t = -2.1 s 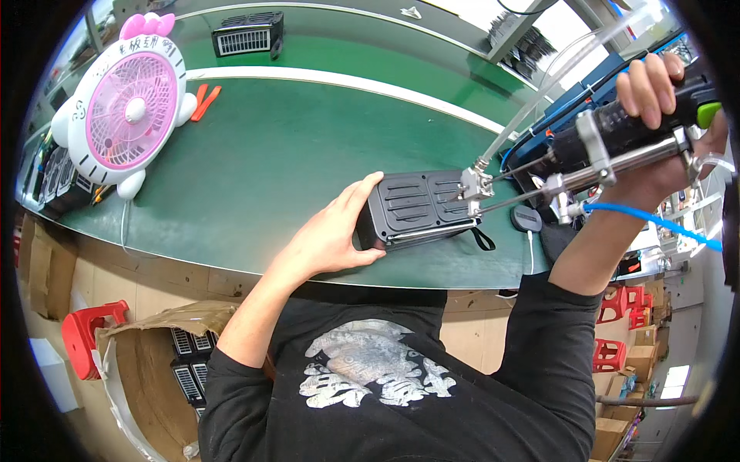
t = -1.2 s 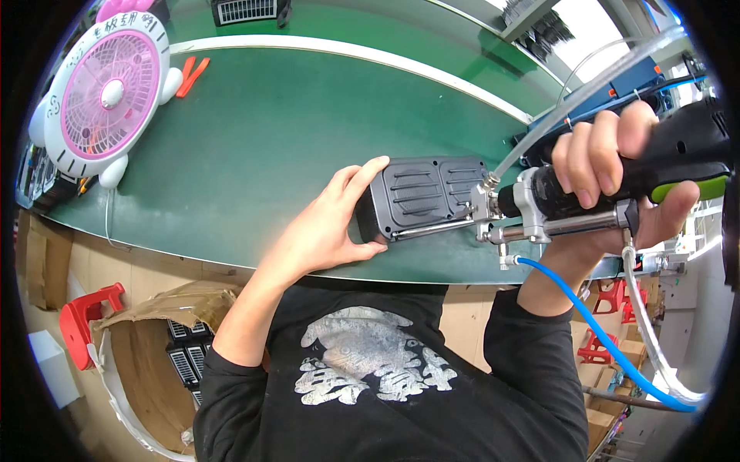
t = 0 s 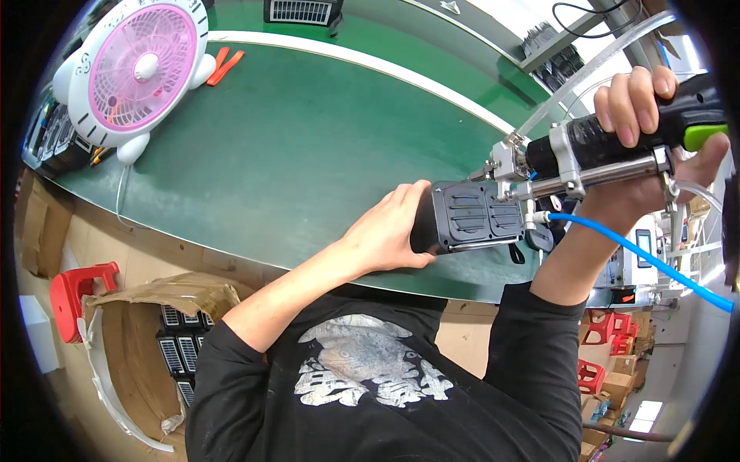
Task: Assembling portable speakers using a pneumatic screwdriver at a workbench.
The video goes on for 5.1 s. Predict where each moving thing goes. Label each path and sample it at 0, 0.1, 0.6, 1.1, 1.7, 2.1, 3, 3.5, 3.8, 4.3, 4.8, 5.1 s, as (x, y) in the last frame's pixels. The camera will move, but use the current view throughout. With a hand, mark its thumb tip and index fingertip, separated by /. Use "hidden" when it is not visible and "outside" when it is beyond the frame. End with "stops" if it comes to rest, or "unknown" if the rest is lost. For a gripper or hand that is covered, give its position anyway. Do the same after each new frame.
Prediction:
black and green pneumatic screwdriver: (595, 141) (598, 142) (593, 141) (555, 142) (624, 197) (586, 208) (589, 85) (597, 124) stops
black portable solar speaker: (468, 216) (468, 216) (468, 217) (467, 219) (469, 215) (461, 215) (469, 219) (426, 252) (437, 262) (436, 265) (443, 268) (394, 278)
left hand: (429, 255)/(423, 182) (430, 254)/(425, 182) (430, 255)/(427, 185) (431, 254)/(427, 179) (435, 258)/(444, 174) (437, 260)/(447, 175) (429, 255)/(437, 174) (377, 307)/(358, 228) (370, 302)/(340, 265) (345, 333)/(344, 258) (383, 335)/(412, 346) (353, 337)/(363, 365)

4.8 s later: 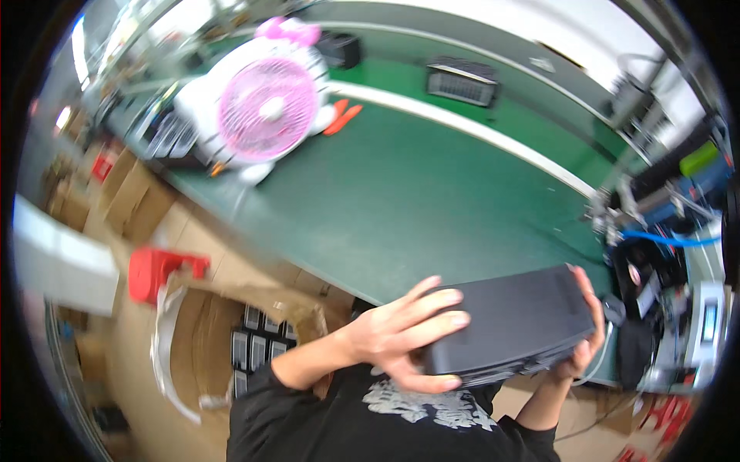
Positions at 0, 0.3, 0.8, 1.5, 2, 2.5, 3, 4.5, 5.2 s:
black portable solar speaker: (506, 326) (464, 327) (209, 338) (326, 329) (328, 333) hidden hidden hidden hidden
black portable solar speaker: (461, 82) (461, 82) (461, 82) (461, 82) (461, 82) (461, 82) (461, 82) (477, 281) (486, 285)
left hand: (442, 373)/(460, 382) (417, 369)/(416, 387) (213, 374)/(214, 355) (317, 346)/(318, 342) (326, 349)/(311, 349) (256, 302)/(223, 279) (462, 115)/(447, 62) (423, 315)/(430, 238) (421, 316)/(431, 237)
right hand: (580, 351)/(582, 290) (567, 318)/(555, 255) (469, 367)/(416, 315) (409, 348)/(405, 318) (410, 355)/(407, 326) (613, 333)/(605, 320) (646, 338)/(650, 321) (542, 318)/(551, 307) (534, 289)/(540, 284)

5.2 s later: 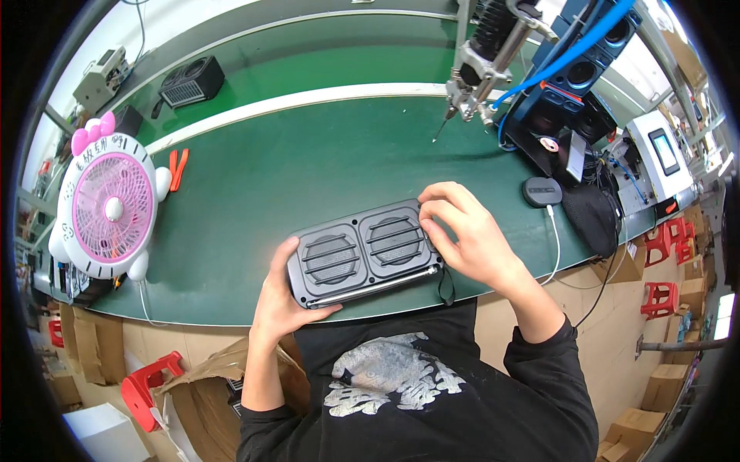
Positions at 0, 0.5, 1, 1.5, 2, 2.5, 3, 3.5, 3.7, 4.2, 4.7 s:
black and green pneumatic screwdriver: (495, 29) (495, 29) (495, 29) (495, 29) (495, 29) (495, 29) (495, 29) (495, 29) (504, 30) (564, 65) (529, 86)
left hand: (337, 309)/(291, 234) (337, 310)/(295, 238) (339, 311)/(296, 239) (341, 311)/(299, 240) (340, 312)/(300, 240) (340, 313)/(297, 239) (339, 314)/(297, 240) (338, 320)/(299, 206) (413, 282)/(392, 191) (424, 269)/(391, 193) (429, 268)/(396, 194)
right hand: (425, 227)/(427, 218) (429, 224)/(431, 218) (429, 225)/(432, 217) (431, 224)/(433, 217) (433, 226)/(432, 218) (433, 228)/(433, 218) (430, 225)/(431, 216) (610, 85)/(586, 53) (576, 3)/outside unknown

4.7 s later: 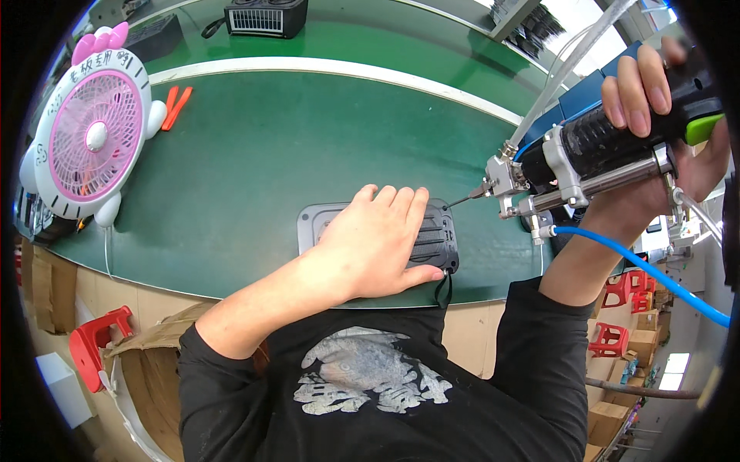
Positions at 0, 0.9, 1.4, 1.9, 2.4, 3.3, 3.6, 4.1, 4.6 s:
black and green pneumatic screwdriver: (595, 139) hidden hidden hidden (606, 136) (563, 170) (591, 160) (664, 171) (677, 198)
left hand: (436, 269)/(416, 189) (439, 257)/(425, 189) (448, 223)/(447, 211) (426, 262)/(419, 191) (426, 272)/(415, 193) (424, 269)/(414, 192) (426, 267)/(411, 184) stops

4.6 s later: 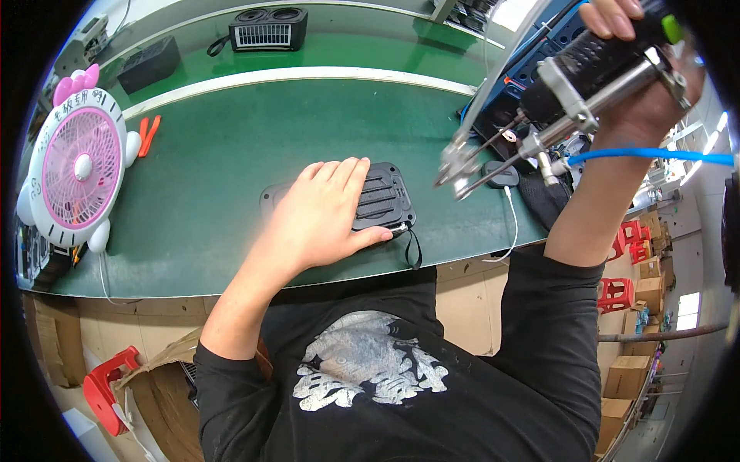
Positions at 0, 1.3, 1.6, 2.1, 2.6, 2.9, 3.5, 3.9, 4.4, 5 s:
black and green pneumatic screwdriver: (584, 72) (499, 164) (510, 147) (516, 36) (477, 49) (457, 55) (420, 81) (596, 66) (557, 113) (496, 146)
black portable solar speaker: (338, 208) (339, 212) (338, 208) (343, 212) (367, 209) (366, 209) (365, 210) (375, 200) (381, 195) (381, 198)
left hand: (385, 232)/(359, 158) (389, 234)/(366, 163) (387, 234)/(368, 156) (303, 267)/(281, 177) (334, 269)/(305, 174) (337, 269)/(312, 181) (342, 271)/(317, 182) (350, 260)/(321, 172) (358, 256)/(329, 166) (359, 261)/(329, 173)

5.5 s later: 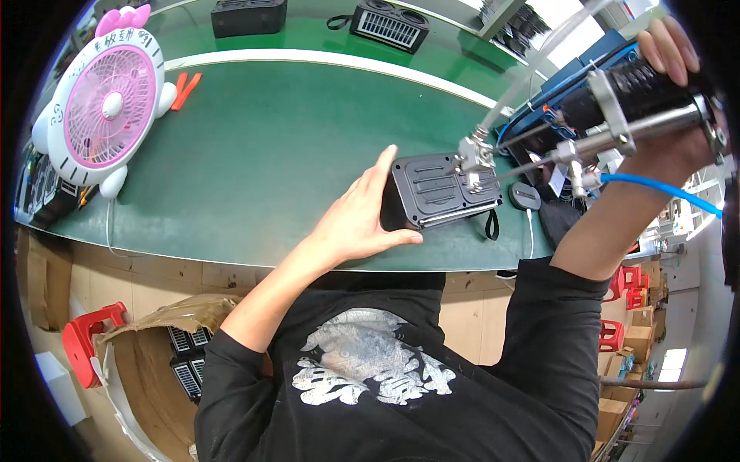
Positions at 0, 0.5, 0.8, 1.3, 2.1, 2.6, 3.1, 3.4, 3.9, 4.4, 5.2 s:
black and green pneumatic screwdriver: (630, 92) (541, 78) (557, 75) (592, 68) (617, 78) (616, 75) (619, 84) (589, 78) (559, 61) (564, 71) (526, 73)
black portable solar speaker: (390, 25) (390, 25) (390, 25) (390, 25) (412, 33) (422, 35) (300, 76) (251, 111) (215, 93) (201, 117) (247, 103)
left hand: (416, 242)/(393, 150) (417, 238)/(396, 161) (414, 236)/(398, 160) (383, 126)/(379, 121) (381, 46)/(389, 4) (392, 49)/(396, 10) (264, 120)/(243, 59) (226, 164)/(189, 105) (195, 144)/(158, 97) (185, 172)/(144, 121) (235, 158)/(187, 92)

